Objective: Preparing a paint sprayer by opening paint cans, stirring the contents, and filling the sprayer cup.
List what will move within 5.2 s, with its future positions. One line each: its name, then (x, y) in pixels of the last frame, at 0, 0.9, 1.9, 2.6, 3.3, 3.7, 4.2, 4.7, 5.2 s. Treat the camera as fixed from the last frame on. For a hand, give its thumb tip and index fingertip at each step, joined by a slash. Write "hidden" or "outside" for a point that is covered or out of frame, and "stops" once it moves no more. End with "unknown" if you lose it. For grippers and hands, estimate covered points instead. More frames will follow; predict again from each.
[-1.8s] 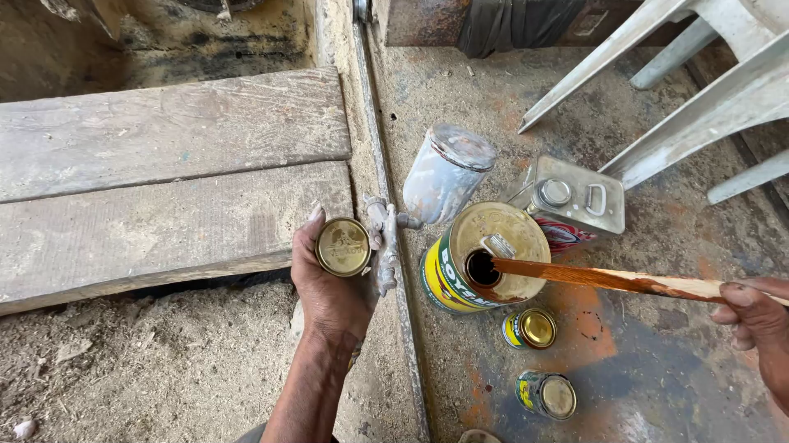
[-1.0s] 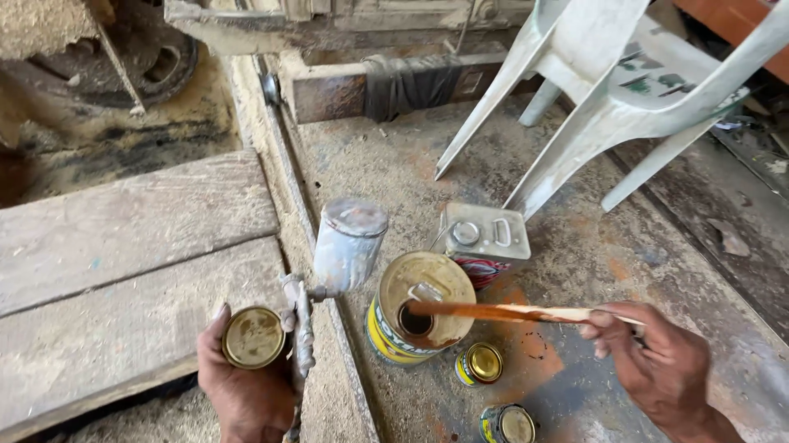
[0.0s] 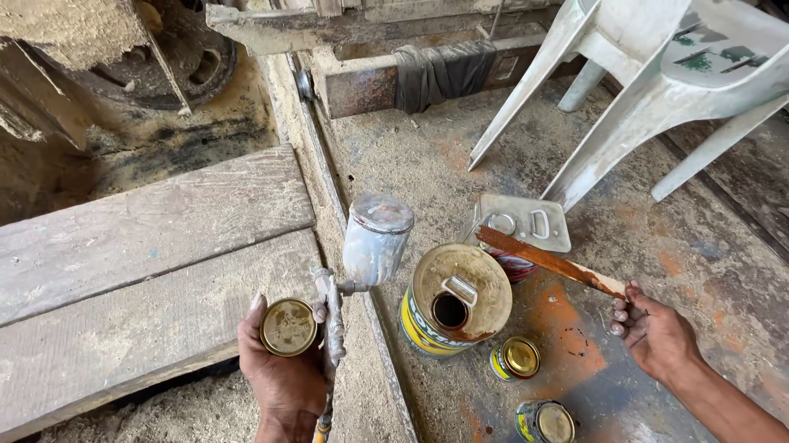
metal spray gun with paint cup: (365, 263) (396, 272) (419, 308) (394, 320) (412, 341) (416, 348) stops
round sprayer cup lid, gray with brown underside: (382, 213) (421, 226) (462, 262) (435, 284) (449, 306) (451, 311) (450, 317) (459, 316) (463, 321)
paint-stained wooden stir stick: (555, 263) (544, 229) (528, 238) stops
small gold metal can lid: (288, 327) (320, 326) (340, 345) (307, 358) (314, 376) (319, 384) (315, 393) (330, 394) (334, 400)
left hand: (257, 309)/(275, 306) (290, 305)/(313, 306) (315, 319)/(343, 319) (285, 336)/(301, 337) (288, 358)/(307, 351) (290, 361)/(323, 358) (298, 376)/(303, 377) (304, 376)/(323, 382) (310, 372)/(355, 373)
right hand: (634, 292)/(628, 284) (607, 274)/(602, 271) (462, 300)/(441, 232) (447, 337)/(423, 260) (452, 333)/(424, 272) (454, 337)/(429, 278) (421, 354)/(425, 290) (436, 348)/(438, 288) (444, 355)/(447, 299)

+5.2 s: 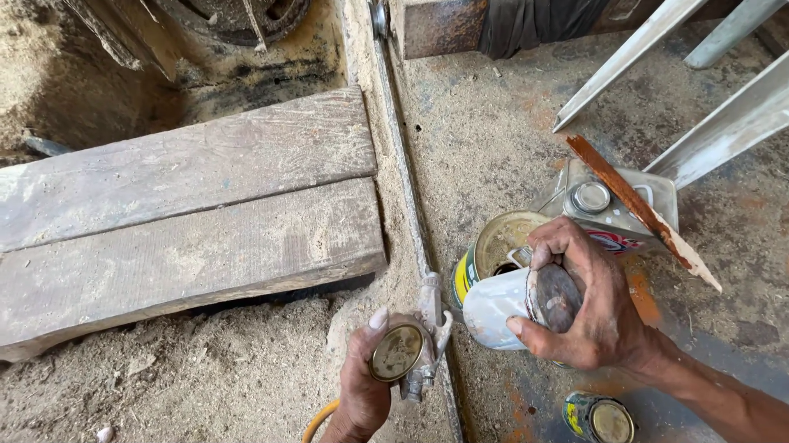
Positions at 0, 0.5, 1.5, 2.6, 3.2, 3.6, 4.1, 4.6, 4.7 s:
metal spray gun with paint cup: (482, 315) (485, 313) (492, 328) (484, 329) (453, 304) (436, 292) (428, 294) (442, 294) (452, 291)
round sprayer cup lid, gray with brown underside: (556, 298) (559, 298) (569, 326) (660, 323) (648, 383) (643, 382) (655, 382) stops
small gold metal can lid: (397, 352) (400, 354) (395, 349) (372, 367) (348, 352) (346, 356) (363, 363) (390, 365) hidden
left hand: (376, 321)/(419, 330) (376, 324)/(421, 324) (370, 315)/(395, 325) (346, 334)/(404, 360) (321, 309)/(393, 337) (324, 322)/(376, 349) (365, 333)/(382, 324) (396, 340)/(410, 344) (418, 348)/(421, 374)
right hand: (528, 330)/(540, 270) (529, 329)/(543, 270) (521, 355)/(516, 310) (728, 252)/(619, 261) (661, 360)/(653, 348) (652, 355)/(667, 348) (551, 378)/(549, 365) (458, 420)/(435, 369) (453, 398)/(424, 364)

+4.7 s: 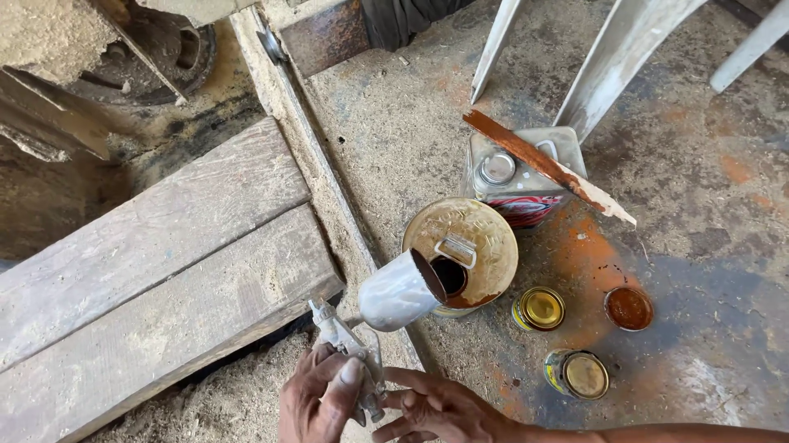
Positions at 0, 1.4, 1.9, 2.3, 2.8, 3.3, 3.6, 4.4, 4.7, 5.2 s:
metal spray gun with paint cup: (382, 299) (389, 297) (398, 289) (401, 289) (397, 290) (407, 294) (399, 292) (405, 294) (386, 293) (378, 308)
small gold metal can lid: hidden (386, 408) (407, 408) (406, 408) (384, 404) (365, 395) (322, 383) (330, 381) (411, 328) (528, 266)
left hand: (355, 369)/(374, 390) (377, 396)/(377, 376) (430, 394)/(398, 371) (445, 402)/(406, 372) (418, 393)/(391, 367) (396, 382)/(390, 386) (299, 345)/(336, 332) (295, 346)/(335, 320) (360, 353)/(362, 319) (358, 361)/(330, 310)
right hand: (410, 404)/(384, 375) (408, 407)/(387, 412) unknown

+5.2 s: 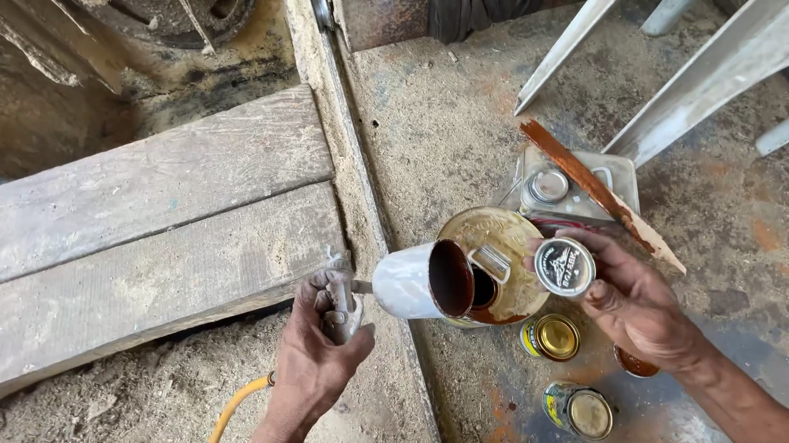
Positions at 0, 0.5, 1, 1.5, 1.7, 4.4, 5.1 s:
metal spray gun with paint cup: (398, 284) (391, 301) (381, 318) (405, 302) (409, 300) (407, 291) (419, 291)
small gold metal can lid: (565, 267) (583, 282) (559, 319) (557, 324) (563, 327) (553, 320) (553, 320)
left hand: (370, 334)/(350, 278) (361, 342)/(328, 278) (349, 352)/(324, 281) (379, 348)/(329, 265) (386, 339)/(330, 259) (361, 338)/(340, 307) (367, 346)/(352, 310)
right hand: (587, 296)/(565, 231) (580, 324)/(598, 261) (551, 344)/(565, 296) (552, 349)/(559, 307) (558, 356)/(561, 312) unknown

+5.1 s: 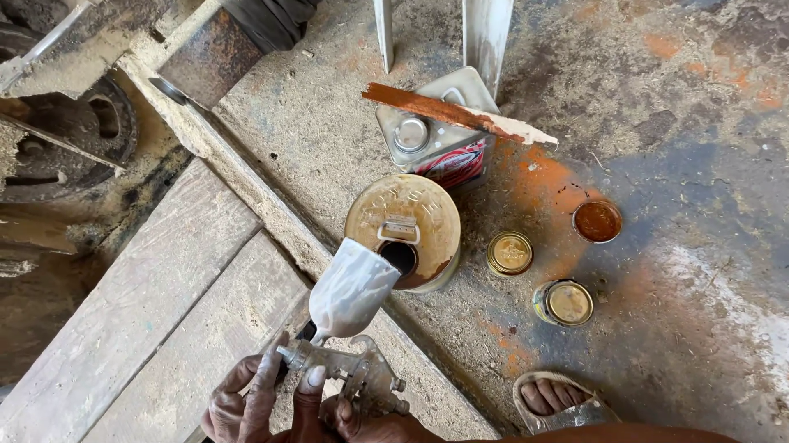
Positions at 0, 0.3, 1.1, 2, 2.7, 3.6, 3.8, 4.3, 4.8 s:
metal spray gun with paint cup: (343, 304) (341, 302) (356, 292) (349, 292) (303, 315) (236, 326) (232, 331) (225, 333) (237, 329)
paint-stained wooden stir stick: (459, 114) (459, 114) (459, 114) (459, 114) (459, 114) (450, 126) (530, 125) (615, 181) (594, 167)
left hand: (321, 376)/(286, 355) (330, 370)/(291, 344) (349, 352)/(319, 321) (323, 347)/(299, 336) (310, 371)/(297, 358) (252, 387)/(244, 373) (256, 396)/(254, 383) (241, 392)/(245, 385) (244, 389)/(251, 378)

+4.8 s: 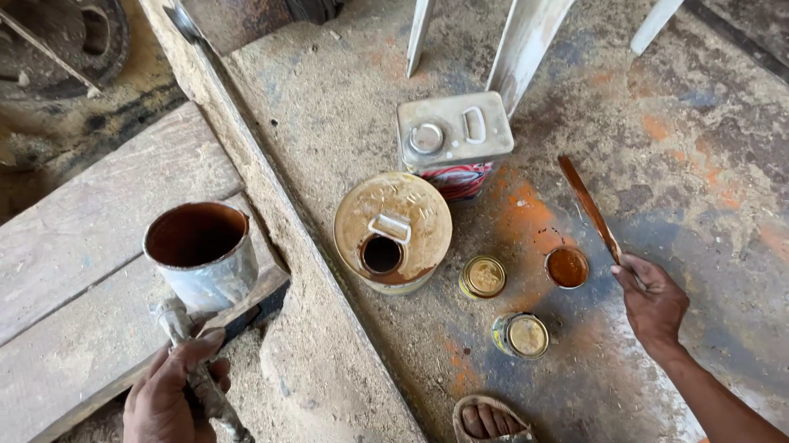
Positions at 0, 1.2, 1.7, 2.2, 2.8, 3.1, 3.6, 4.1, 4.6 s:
metal spray gun with paint cup: (207, 282) (199, 293) (207, 292) (208, 291) (204, 292) (207, 293) (213, 296) (210, 299) (210, 302)
paint-stained wooden stir stick: (595, 217) (533, 163) (520, 172) stops
small gold metal can lid: (486, 276) (486, 276) (486, 276) (493, 289) (507, 273) (513, 266) (380, 281) (379, 270) (380, 271)
left hand: (201, 346)/(209, 336) (195, 359)/(200, 343) (198, 358)/(212, 347) (201, 358)/(211, 349) (197, 357)/(208, 350) (199, 359)/(207, 352) (207, 360)/(218, 352) (202, 362)/(213, 353) (202, 365)/(214, 352)
right hand: (618, 278)/(629, 261) (551, 203)/(552, 188) (549, 228)/(555, 215) (495, 316)/(492, 267) (513, 296)/(508, 255) (548, 271)/(507, 259) (394, 311)/(380, 262) (384, 301)/(385, 264) (406, 264)/(403, 246)

